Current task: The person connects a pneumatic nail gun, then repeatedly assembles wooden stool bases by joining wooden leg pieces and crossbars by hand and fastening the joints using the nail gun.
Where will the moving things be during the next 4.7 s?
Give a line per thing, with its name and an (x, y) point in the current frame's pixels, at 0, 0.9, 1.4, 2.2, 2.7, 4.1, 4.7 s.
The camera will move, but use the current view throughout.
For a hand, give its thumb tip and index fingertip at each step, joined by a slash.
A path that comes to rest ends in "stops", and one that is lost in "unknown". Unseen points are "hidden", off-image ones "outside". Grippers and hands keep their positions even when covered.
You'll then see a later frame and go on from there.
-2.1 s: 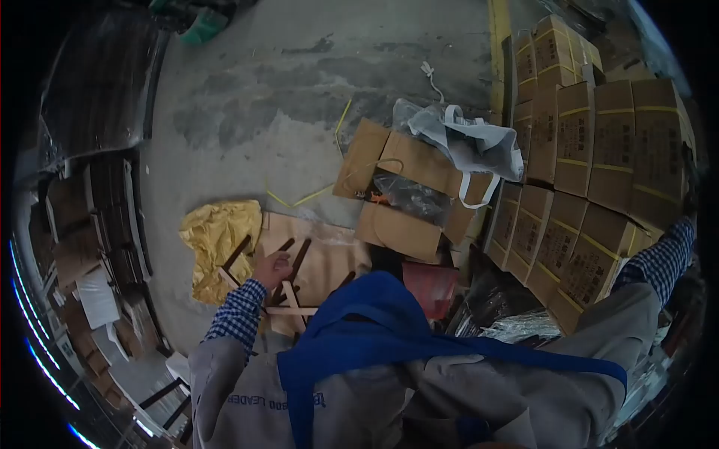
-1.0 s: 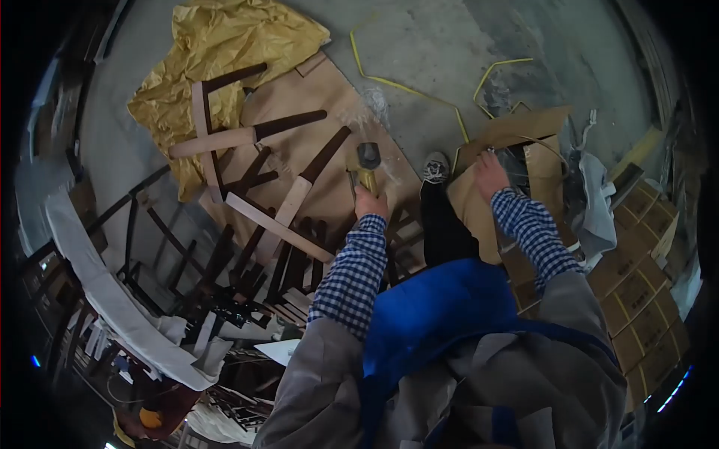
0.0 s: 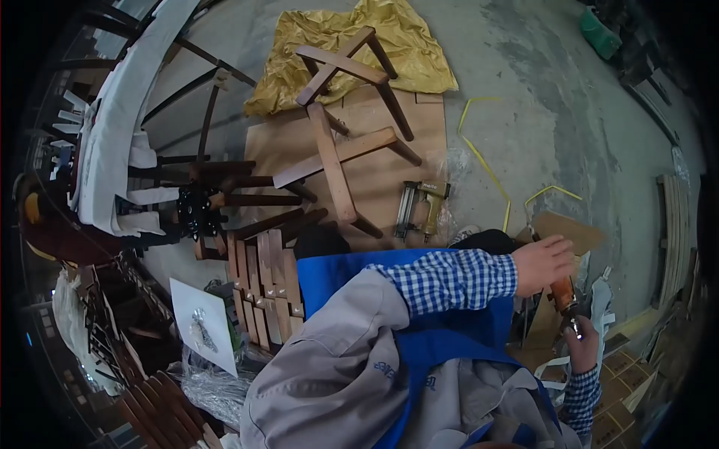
gold pneumatic nail gun: (424, 204) (424, 204) (424, 204) (424, 204) (424, 204) (443, 251) (409, 248)
orange pneumatic screwdriver: (563, 294) (435, 348) (440, 356) (455, 233) (453, 219) (448, 231) (448, 231)
air hose with metal coupler: (576, 328) (489, 381) (488, 396) (497, 325) (478, 280) (471, 328) (463, 328)
left hand: (547, 280)/(569, 259) (437, 351)/(442, 350) (440, 354)/(444, 352) (454, 231)/(459, 229) (450, 241)/(453, 239) (465, 266)/(466, 269) (444, 253)/(445, 253)
right hand: (565, 334)/(569, 323) (476, 379)/(479, 371) (476, 397)/(482, 387) (486, 324)/(496, 312) (468, 280)/(473, 273) (461, 323)/(473, 321) (475, 312)/(450, 326)

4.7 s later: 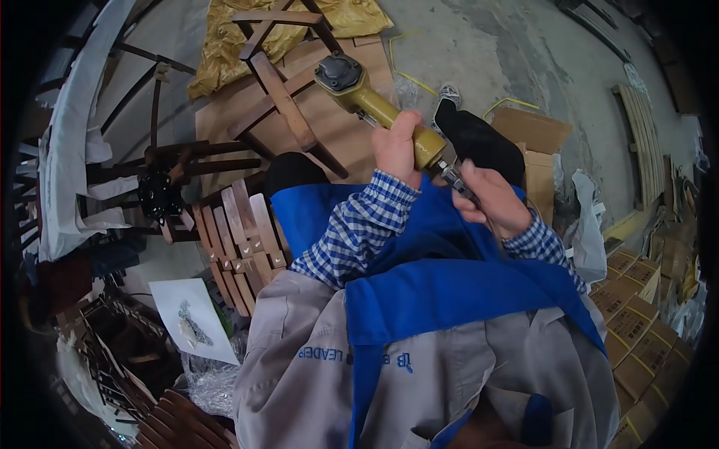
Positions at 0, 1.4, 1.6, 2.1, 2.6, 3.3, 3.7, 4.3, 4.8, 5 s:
gold pneumatic nail gun: (373, 107) (274, 50) (263, 53) (276, 60) (280, 67) (287, 68) (298, 60) (304, 65) (389, 46) (445, 41)
air hose with metal coupler: (456, 182) (352, 72) (339, 68) (367, 73) (372, 83) (376, 90) (385, 98) (393, 100) (462, 128) (496, 136)
cross-shaped wooden stool base: (281, 98) (286, 96) (290, 87) (305, 91) (308, 92) (313, 96) (311, 93) (313, 95) (329, 73) (352, 58)
left hand: (410, 111)/(411, 115) (265, 115)/(260, 109) (265, 111)/(259, 104) (280, 117)/(275, 108) (286, 117)/(279, 109) (293, 121)/(284, 112) (288, 116)/(285, 110) (293, 119)/(289, 111) (317, 102)/(307, 94) (341, 85)/(328, 79)
right hand: (462, 157)/(442, 186) (299, 57)/(304, 57) (292, 62)/(298, 62) (308, 68)/(313, 68) (315, 75)/(320, 75) (321, 78)/(324, 79) (330, 70)/(335, 73) (339, 76)/(339, 79) (413, 66)/(415, 67) (458, 60)/(458, 60)

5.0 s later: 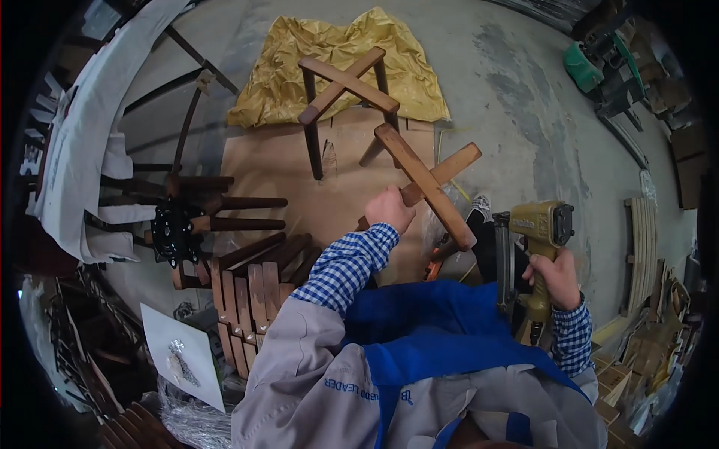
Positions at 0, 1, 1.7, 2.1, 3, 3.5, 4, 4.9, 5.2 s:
gold pneumatic nail gun: (537, 249) (534, 255) (504, 221) (494, 217) (543, 244) (495, 290) (493, 312) (460, 325) (463, 327)
air hose with metal coupler: (536, 333) hidden hidden hidden hidden (543, 379) (529, 395) hidden hidden
cross-shaped wooden stool base: (427, 184) (158, 37) (223, 73) (255, 83) (230, 232) stops
cross-shaped wooden stool base: (345, 81) (345, 81) (345, 81) (345, 81) (405, 148) (444, 256) (444, 274) (435, 281) (435, 282)
left hand: (408, 210)/(396, 197) (168, 72)/(159, 78) (243, 84)/(232, 97) (284, 91)/(270, 100) (367, 203)/(353, 182) (404, 320)/(390, 293) (409, 343)/(398, 315) (398, 346)/(389, 318) (401, 347)/(390, 321)
right hand: (535, 256)/(531, 247) (538, 256)/(536, 244) (506, 224)/(510, 219) (495, 220)/(497, 214) (540, 262)/(535, 250) (497, 318)/(494, 288) (493, 339)/(491, 313) (460, 354)/(460, 338) (462, 355)/(464, 336)

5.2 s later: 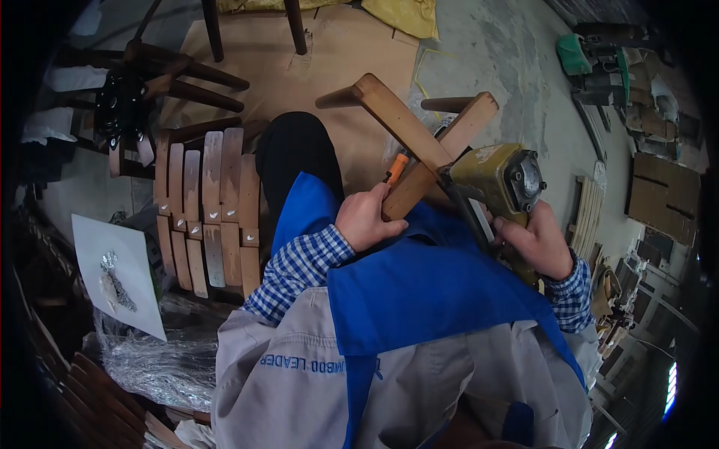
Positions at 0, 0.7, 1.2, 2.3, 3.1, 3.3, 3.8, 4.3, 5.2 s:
gold pneumatic nail gun: (498, 193) (497, 199) (496, 193) (504, 193) (506, 190) (545, 181) (562, 177) (528, 145) (494, 153)
cross-shaped wooden stool base: (438, 162) (440, 166) (437, 166) (439, 168) (439, 164) (449, 129) outside outside outside
left hand: (403, 225)/(388, 196) (405, 229)/(391, 199) (404, 231)/(392, 199) (405, 231)/(391, 200) (405, 226)/(392, 199) (416, 200)/(401, 168) outside outside (157, 208)/(154, 210)
right hand: (498, 224)/(495, 206) (503, 230)/(494, 206) (499, 225)/(489, 201) (507, 219)/(500, 204) (508, 218)/(502, 204) (547, 203)/(543, 192) (567, 183)/(567, 178) (532, 151)/(535, 151) (497, 173)/(498, 175)

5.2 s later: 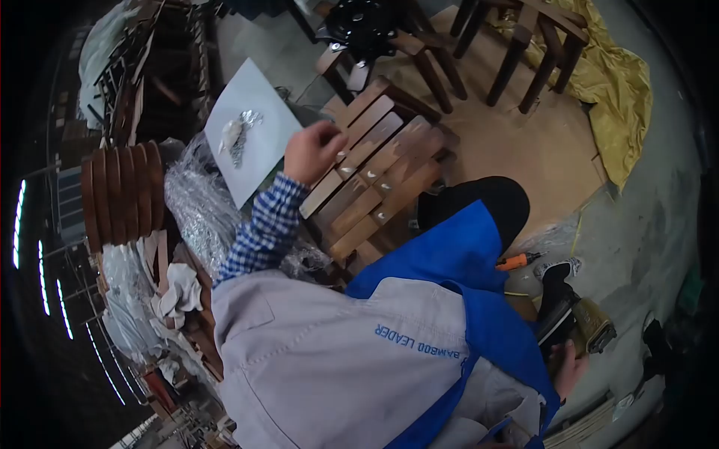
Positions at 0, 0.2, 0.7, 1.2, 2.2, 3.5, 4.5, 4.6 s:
gold pneumatic nail gun: (582, 326) (569, 331) (535, 304) hidden hidden hidden hidden hidden
white cloth rag: (181, 290) (181, 290) (181, 290) (180, 293) (185, 357) hidden hidden hidden
U-shaped wooden leg piece: (162, 258) (162, 258) (162, 258) (162, 258) (162, 258) (173, 235) (607, 440) (614, 439)
left hand: (346, 138)/(340, 136) (318, 226)/(311, 225) (224, 286)/(219, 282) (178, 334)/(167, 336) (187, 365)/(187, 368) (135, 383)/(118, 368) (353, 259)/(337, 247) (355, 261)/(342, 247)
right hand: (571, 341)/(570, 342) (559, 347)/(558, 346) (541, 312)/(543, 300) (499, 253)/(487, 248) (472, 237)/(467, 229) (568, 174)/(566, 143) outside/(577, 431) outside/(577, 431)

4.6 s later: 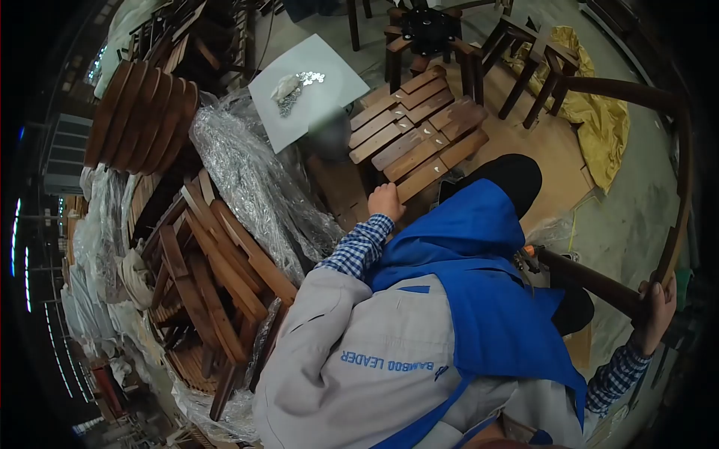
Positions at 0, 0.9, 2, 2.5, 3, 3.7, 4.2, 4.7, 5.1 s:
gold pneumatic nail gun: hidden (536, 260) (536, 260) (527, 237) (516, 238) (636, 174) (599, 160) (596, 156) (595, 164)
air hose with metal coupler: hidden hidden hidden hidden hidden (622, 257) (602, 249) (604, 243) (600, 252)
U-shaped wooden leg piece: (682, 185) (664, 217) (612, 206) (574, 161) (566, 153) (560, 157) (567, 176) stops
notched U-shaped wooden leg piece: (439, 165) (647, 201) (615, 207) (575, 160) (569, 152) (563, 161) (571, 180) stops
left hand: (403, 208)/(392, 191) (623, 224)/(625, 194) (606, 219)/(585, 199) (572, 163)/(551, 163) (565, 155)/(550, 155) (553, 159)/(536, 161) (553, 175)/(536, 174) stops
right hand: (656, 284)/(659, 265) (641, 313)/(655, 292) (642, 273)/(649, 265) (527, 256)/(526, 263) (497, 240)/(502, 241) (627, 224)/(628, 216) (597, 208)/(600, 195) (596, 211)/(599, 190) (594, 216)/(597, 198)

